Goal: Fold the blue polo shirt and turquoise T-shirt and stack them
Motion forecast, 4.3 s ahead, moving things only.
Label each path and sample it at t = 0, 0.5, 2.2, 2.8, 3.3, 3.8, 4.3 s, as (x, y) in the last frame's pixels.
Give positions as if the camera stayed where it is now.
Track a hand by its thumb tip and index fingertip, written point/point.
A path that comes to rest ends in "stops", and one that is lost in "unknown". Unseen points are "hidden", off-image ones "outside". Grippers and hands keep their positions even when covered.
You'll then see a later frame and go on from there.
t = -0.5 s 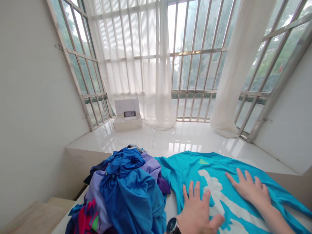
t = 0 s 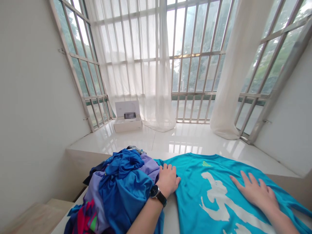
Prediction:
left hand: (181, 177)/(175, 168) (170, 174)/(168, 163) (175, 176)/(183, 162) (184, 180)/(188, 165) (183, 175)/(185, 163) (177, 168)/(176, 158) (170, 165)/(165, 157)
right hand: (231, 177)/(244, 173) (233, 176)/(247, 174) (166, 186)/(162, 170) unknown

